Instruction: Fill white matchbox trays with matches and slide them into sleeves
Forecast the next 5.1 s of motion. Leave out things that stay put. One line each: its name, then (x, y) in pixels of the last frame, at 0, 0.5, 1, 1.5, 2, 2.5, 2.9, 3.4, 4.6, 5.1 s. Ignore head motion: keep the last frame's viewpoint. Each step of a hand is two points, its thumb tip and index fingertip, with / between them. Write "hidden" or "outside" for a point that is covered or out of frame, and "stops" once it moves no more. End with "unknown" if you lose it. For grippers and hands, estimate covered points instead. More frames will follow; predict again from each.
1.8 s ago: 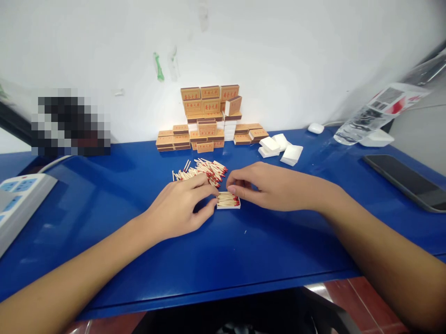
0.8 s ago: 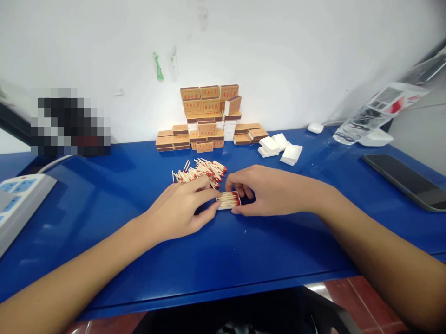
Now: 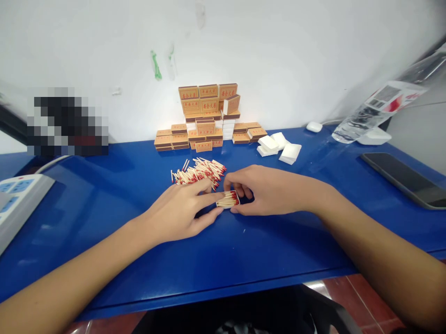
left hand: (220, 209)/(224, 199) (220, 210)/(228, 196) (221, 213)/(227, 195) (222, 217)/(226, 197) (221, 217)/(229, 196) (225, 220)/(230, 199) (221, 211)/(224, 198) (222, 212)/(226, 199) (220, 199)/(217, 202) (211, 177)/(207, 183)

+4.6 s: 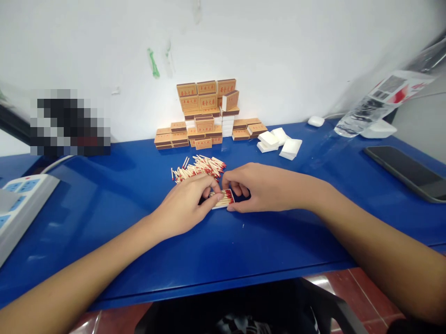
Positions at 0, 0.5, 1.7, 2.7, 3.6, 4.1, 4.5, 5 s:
orange matchbox sleeve: (256, 129) (256, 129) (256, 129) (256, 129) (254, 129) (240, 139) (227, 178) (208, 175)
left hand: (219, 195)/(217, 198) (210, 174)/(206, 180) (218, 206)/(210, 194) (220, 208)/(213, 194) (220, 206)/(215, 192) (218, 205)/(214, 191) (222, 199)/(215, 163) (209, 187)/(205, 166)
right hand: (230, 209)/(233, 198) (232, 210)/(233, 197) (232, 191)/(228, 191) (227, 161)/(230, 165) (254, 137)/(254, 136) (242, 145)/(242, 136) (234, 189)/(234, 175) (236, 199)/(233, 189)

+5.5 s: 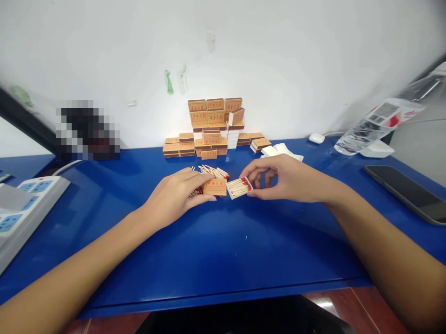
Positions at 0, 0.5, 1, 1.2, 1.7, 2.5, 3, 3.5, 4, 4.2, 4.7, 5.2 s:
white matchbox tray with matches: (239, 187) (236, 180) (233, 174) (230, 175) hidden hidden hidden hidden hidden hidden hidden hidden
orange matchbox sleeve: (215, 186) (213, 183) (215, 179) (216, 178) (216, 178) (168, 134) (170, 137) stops
white matchbox tray: (270, 151) (270, 151) (270, 151) (270, 151) (270, 151) (270, 151) (270, 151) (271, 147) (224, 209) stops
bunch of red-tipped matches: hidden hidden hidden hidden hidden hidden hidden hidden hidden (219, 172) (223, 170) (237, 175)
left hand: (216, 200)/(214, 178) (214, 194)/(213, 173) (216, 191)/(213, 170) (216, 191)/(215, 170) (221, 190)/(218, 173) (169, 139)/(166, 129) (169, 145)/(163, 132) (193, 174)/(189, 165) (218, 224)/(213, 206) (216, 220)/(213, 206) stops
right hand: (250, 195)/(241, 183) (243, 189)/(239, 175) (238, 184)/(237, 167) (233, 187)/(234, 170) (226, 192)/(215, 161) (239, 178)/(231, 176) (273, 152)/(283, 150) (266, 154)/(273, 150) (224, 170)/(229, 172) (221, 174)/(228, 173) (228, 177)/(233, 176) (240, 182)/(248, 182)

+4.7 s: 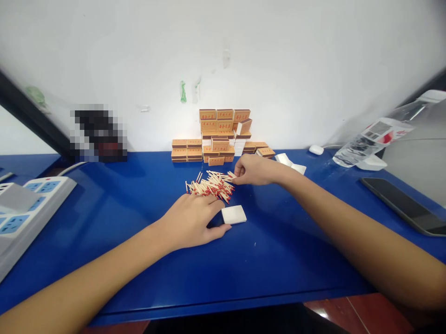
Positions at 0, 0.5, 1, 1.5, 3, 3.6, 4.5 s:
bunch of red-tipped matches: (231, 176) (246, 182) (242, 204) (234, 211) (233, 212) (233, 212) (228, 212)
right hand: (236, 183)/(241, 183) (249, 189)/(257, 189) (245, 211)/(251, 211) (238, 210)/(240, 211) (236, 218)/(242, 221) (240, 212)/(246, 219) (248, 226)/(248, 229)

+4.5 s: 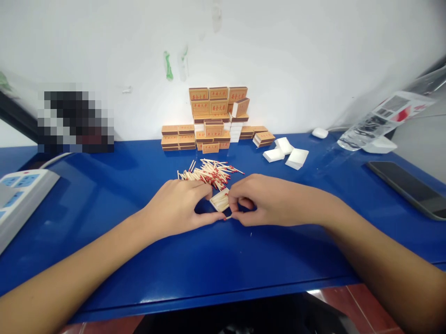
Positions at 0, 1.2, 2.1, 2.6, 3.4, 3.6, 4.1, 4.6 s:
white matchbox tray: (221, 200) (232, 205) (230, 202) (231, 204) (228, 204) (230, 208) stops
bunch of red-tipped matches: (221, 201) (232, 205) (230, 202) (231, 204) (228, 205) (231, 209) (230, 210) hidden
red-tipped match: (229, 217) (236, 187) (237, 183) (234, 193) hidden hidden hidden hidden
red-tipped match: (236, 170) (236, 170) (236, 170) (236, 170) (236, 170) (237, 170) (239, 173) (228, 204)
left hand: (222, 215)/(205, 203) (223, 218)/(217, 213) (223, 210)/(218, 200) (232, 230)/(225, 219) (228, 216)/(218, 201) (228, 219)/(221, 204) stops
right hand: (242, 216)/(242, 220) (236, 196)/(252, 203) (243, 184)/(247, 186) (242, 196)/(246, 199) (245, 179)/(249, 186) (246, 171)/(245, 170) (251, 177)/(251, 178) (231, 210)/(236, 209)

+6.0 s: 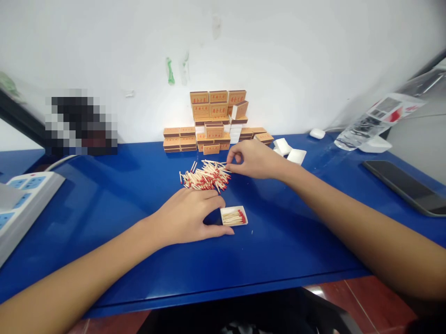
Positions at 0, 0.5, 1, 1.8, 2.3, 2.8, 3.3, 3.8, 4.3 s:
small bunch of red-tipped matches: (223, 166) (228, 167) (231, 169) (260, 175) (234, 210) stops
left hand: (235, 231)/(220, 213) (233, 230)/(220, 213) (234, 230)/(221, 213) (233, 229)/(222, 212) (231, 224)/(221, 208) stops
right hand: (231, 166)/(231, 167) (233, 170)/(236, 169) (238, 174)/(241, 175) (268, 182)/(271, 183) (237, 213)/(243, 216) (242, 210)/(248, 214) (255, 173)/(258, 173) (264, 181)/(265, 183) (256, 184)/(257, 184)

